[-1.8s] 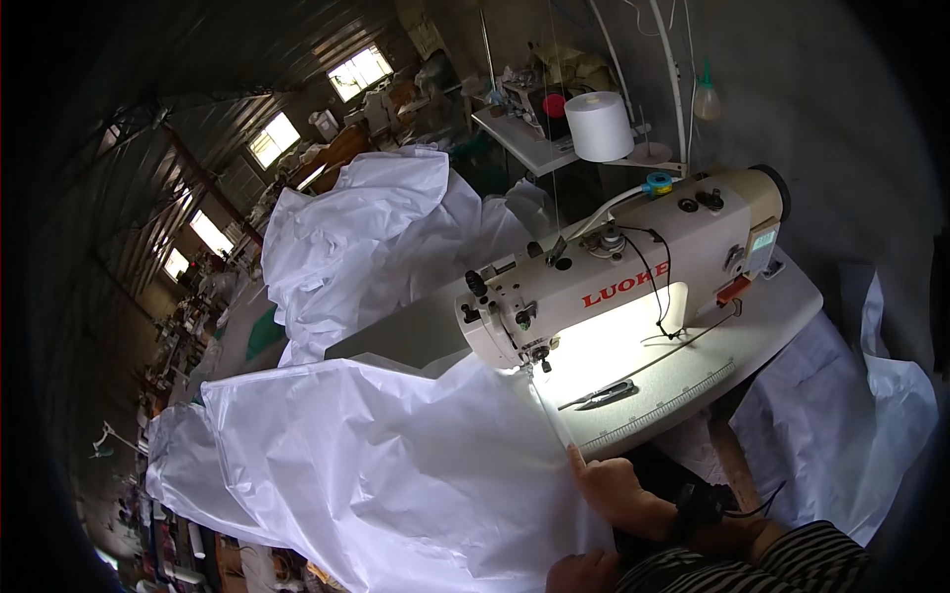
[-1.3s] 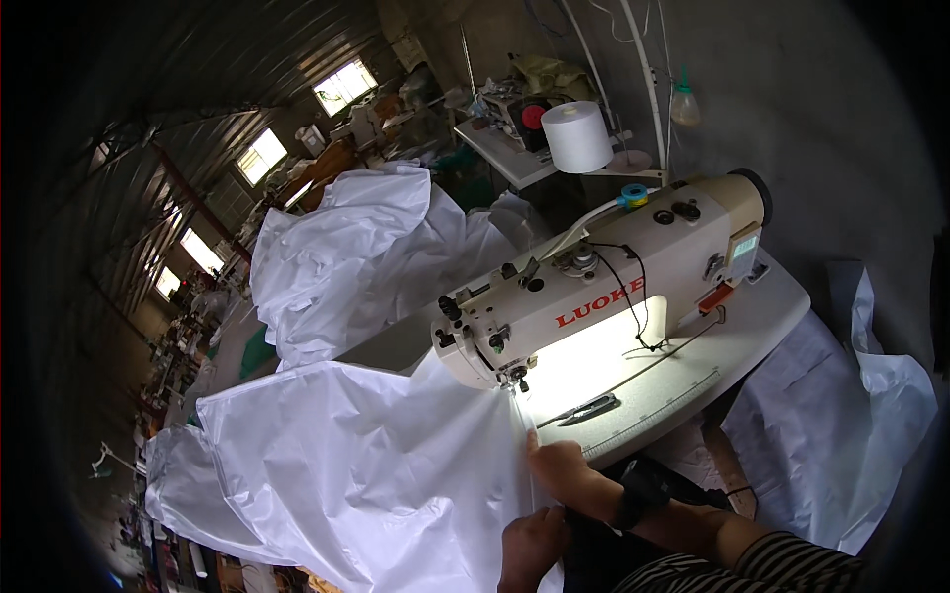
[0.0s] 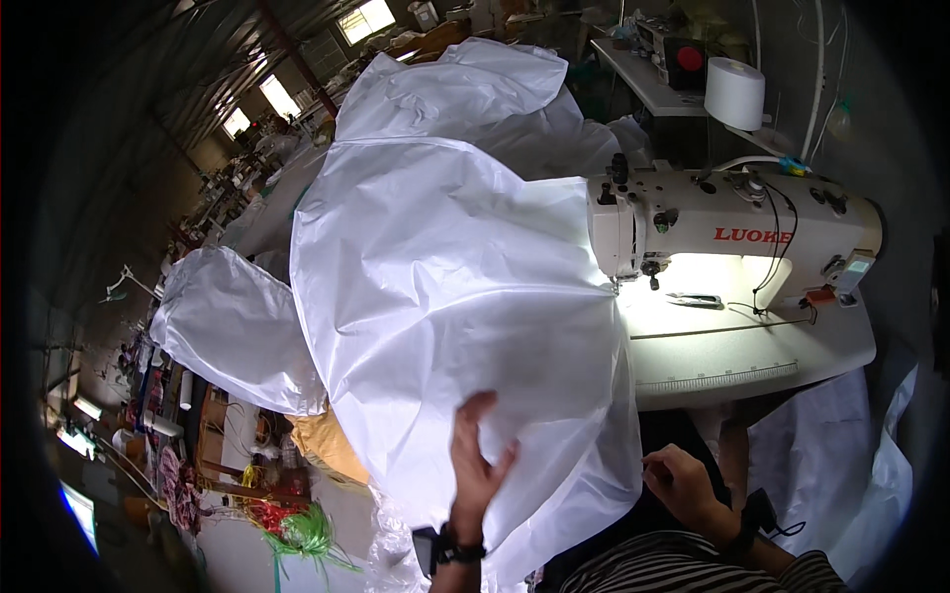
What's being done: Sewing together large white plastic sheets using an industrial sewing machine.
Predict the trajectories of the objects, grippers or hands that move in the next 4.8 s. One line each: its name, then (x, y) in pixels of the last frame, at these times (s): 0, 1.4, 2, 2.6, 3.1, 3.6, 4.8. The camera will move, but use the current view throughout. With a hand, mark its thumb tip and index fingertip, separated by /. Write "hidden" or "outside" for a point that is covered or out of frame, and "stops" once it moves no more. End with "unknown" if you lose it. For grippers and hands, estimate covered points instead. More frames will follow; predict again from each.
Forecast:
large white plastic sheet: (463, 319) (472, 348) (471, 342) (469, 344) (469, 344) (477, 345) (486, 349)
left hand: (526, 439)/(490, 398) (550, 571)/(552, 561) (526, 554)/(524, 551) (502, 552)/(498, 549) (497, 557)/(493, 554) (511, 567)/(515, 555) (609, 568)/(609, 567)
right hand: (648, 475)/(651, 463) outside (576, 545)/(576, 552) (583, 547)/(585, 549) (561, 540)/(565, 537) (588, 538)/(613, 535) (601, 480)/(592, 453)

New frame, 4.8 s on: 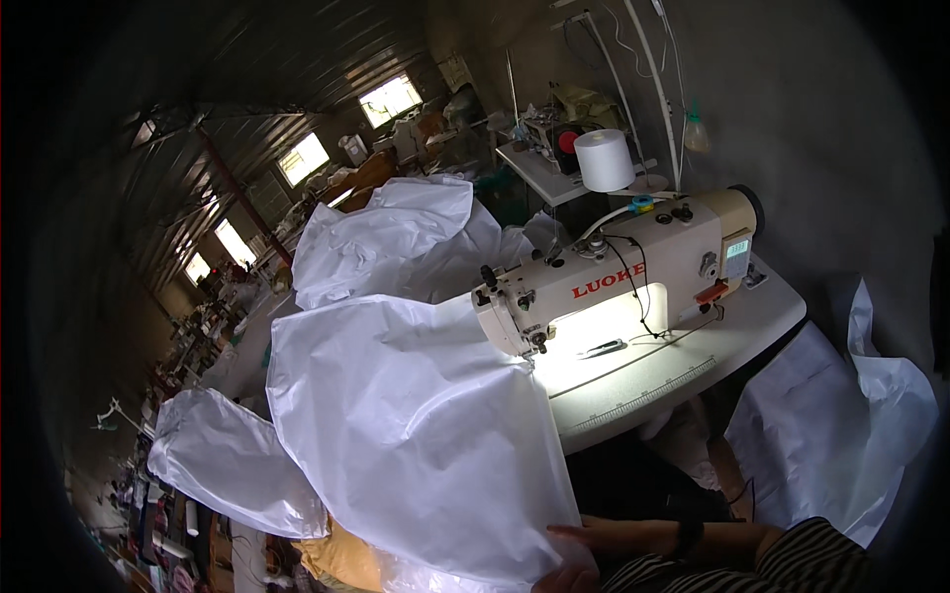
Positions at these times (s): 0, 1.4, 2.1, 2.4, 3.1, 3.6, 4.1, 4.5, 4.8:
large white plastic sheet: (430, 430) (422, 408) (418, 405) (427, 403) (436, 413) (434, 410) (430, 410) (429, 408) (424, 402)
left hand: (593, 584)/(590, 581) (532, 396)/(538, 388) (504, 393)/(500, 377) (533, 483)/(531, 473) (581, 527)/(551, 504) (557, 545)/(550, 547) (526, 548)/(512, 537) (568, 551)/(574, 547) (593, 544)/(585, 536)
right hand: (552, 510)/(547, 495) (588, 500)/(572, 471) (550, 418)/(541, 388) (580, 477)/(590, 467) (611, 529)/(608, 530) (592, 555)/(602, 548) (596, 555)/(607, 547) (587, 563)/(595, 553) (572, 471)/(550, 483)

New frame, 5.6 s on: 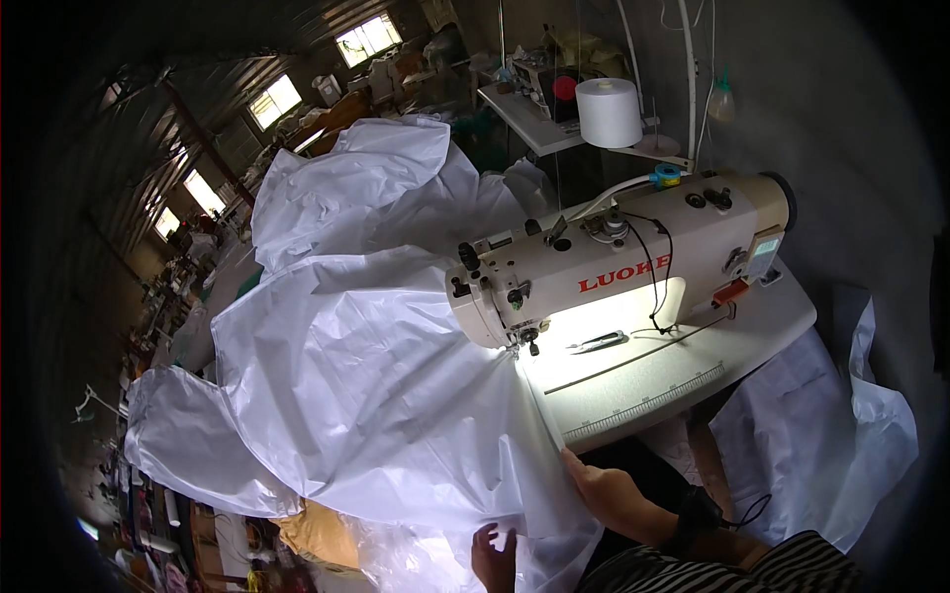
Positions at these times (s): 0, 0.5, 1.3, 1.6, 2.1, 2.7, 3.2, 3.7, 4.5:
large white plastic sheet: (393, 400) (391, 398) (374, 393) (373, 388) (369, 384) (370, 391) (358, 416) stops
clear plastic film: (413, 560) (413, 560) (413, 560) (413, 560) (413, 516) (416, 530) (375, 583) (392, 578) outside
left hand: (508, 533)/(495, 532) (418, 543)/(412, 540) (382, 452)/(379, 449) (388, 444)/(383, 438) (492, 451)/(493, 447) (508, 460)/(506, 448) (466, 552)/(436, 544) outside outside
right hand: (583, 484)/(573, 451) (569, 496)/(551, 463) (538, 408)/(527, 386) (535, 400)/(529, 379) (530, 402)/(526, 389) (535, 399)/(531, 377) (479, 515)/(440, 501) (500, 518)/(500, 511) (445, 486)/(439, 484)

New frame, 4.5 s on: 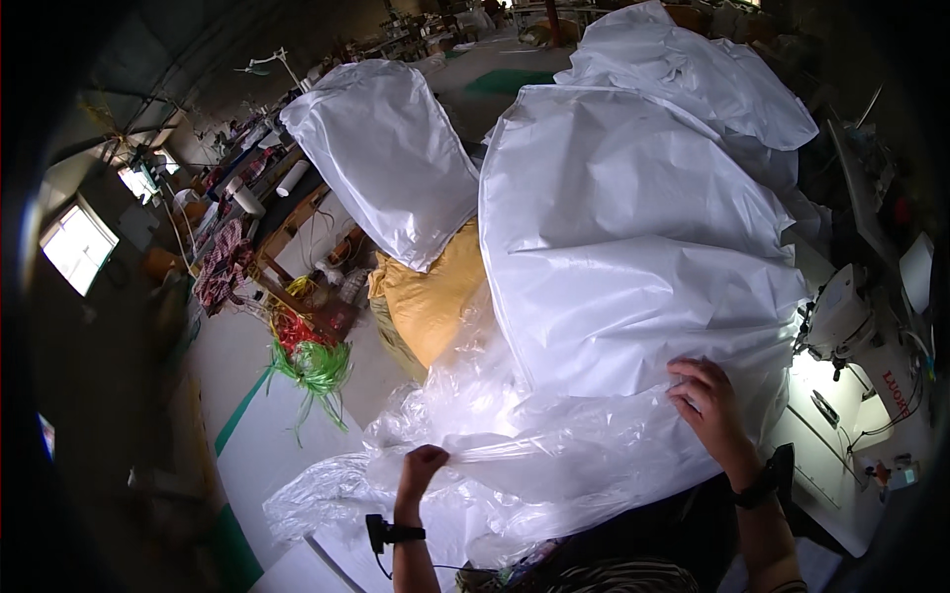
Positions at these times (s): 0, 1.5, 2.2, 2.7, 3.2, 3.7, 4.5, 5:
large white plastic sheet: (631, 267) (609, 228) (642, 255) (670, 239) (732, 234) (731, 256) (738, 273) (721, 289)
clear plastic film: (497, 445) (544, 375) (517, 424) (622, 416) (622, 416) (621, 264) (657, 315) (559, 299)
left hand: (445, 457)/(444, 455) (514, 442)/(510, 427) (277, 402)/(264, 386) (645, 294)/(629, 245) (699, 215)/(707, 186) (638, 329)/(653, 314) (628, 320)/(615, 335) (413, 291)/(402, 292)
right hand: (676, 399)/(678, 394) (752, 252)/(732, 238) (565, 564)/(551, 544) (707, 492)/(705, 490) (642, 499)/(631, 496) (640, 543)/(632, 549) (717, 403)/(697, 387) (710, 494)/(698, 493)

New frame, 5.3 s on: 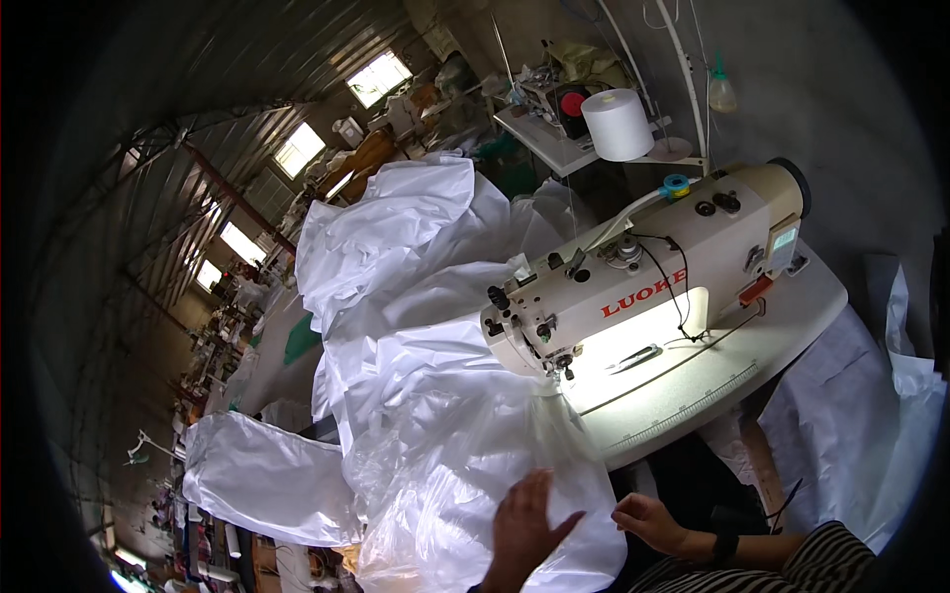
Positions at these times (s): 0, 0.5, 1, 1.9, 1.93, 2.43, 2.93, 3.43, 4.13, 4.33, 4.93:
large white plastic sheet: (460, 408) (457, 394) (447, 384) stops
clear plastic film: (438, 497) (458, 484) (425, 476) (442, 476) stops
left hand: (556, 507)/(531, 482) (582, 477)/(583, 469) (516, 395)/(517, 378) (570, 442)/(576, 424) (570, 443)/(576, 425) (570, 444)/(573, 427) (569, 441)/(570, 421) (566, 429)/(566, 411) (574, 426)/(568, 410) (570, 434)/(570, 413) (553, 414)/(559, 399)
right hand: (614, 519)/(614, 518) (591, 462)/(601, 443) (586, 446)/(581, 434) (593, 451)/(590, 428) (593, 451)/(589, 426) (591, 452)/(586, 425) (593, 454)/(586, 425) (588, 454)/(589, 421) (583, 458)/(580, 431) (585, 459)/(584, 433) (575, 431)/(569, 403)

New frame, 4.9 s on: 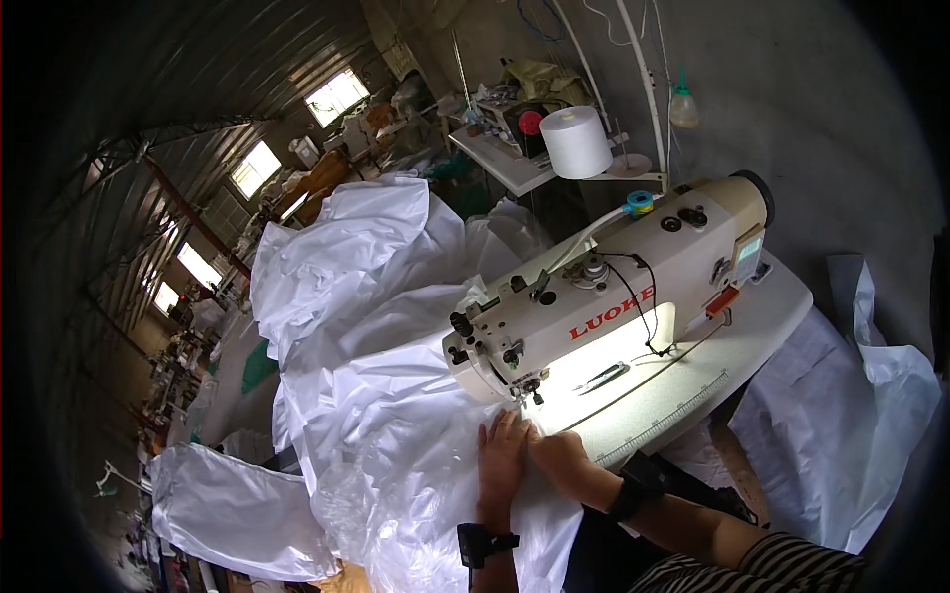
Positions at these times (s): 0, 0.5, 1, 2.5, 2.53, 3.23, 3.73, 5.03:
large white plastic sheet: (408, 418) (424, 432) (429, 454) (448, 485) (446, 486) (490, 501) (494, 488) (428, 433)
clear plastic film: (408, 504) (410, 504) (395, 506) (417, 549) (417, 547) (421, 544) (431, 528) (395, 479)
left hand: (521, 438)/(526, 422) (465, 525)/(451, 511) (421, 536)/(406, 518) outside outside outside (539, 589)/(548, 592) (388, 481)/(375, 474)
right hand: (545, 453)/(536, 426) (569, 524)/(568, 512) (607, 577)/(594, 560) (675, 456)/(663, 451) (694, 428)/(679, 421) (659, 590)/outside outside (598, 529)/(605, 497)

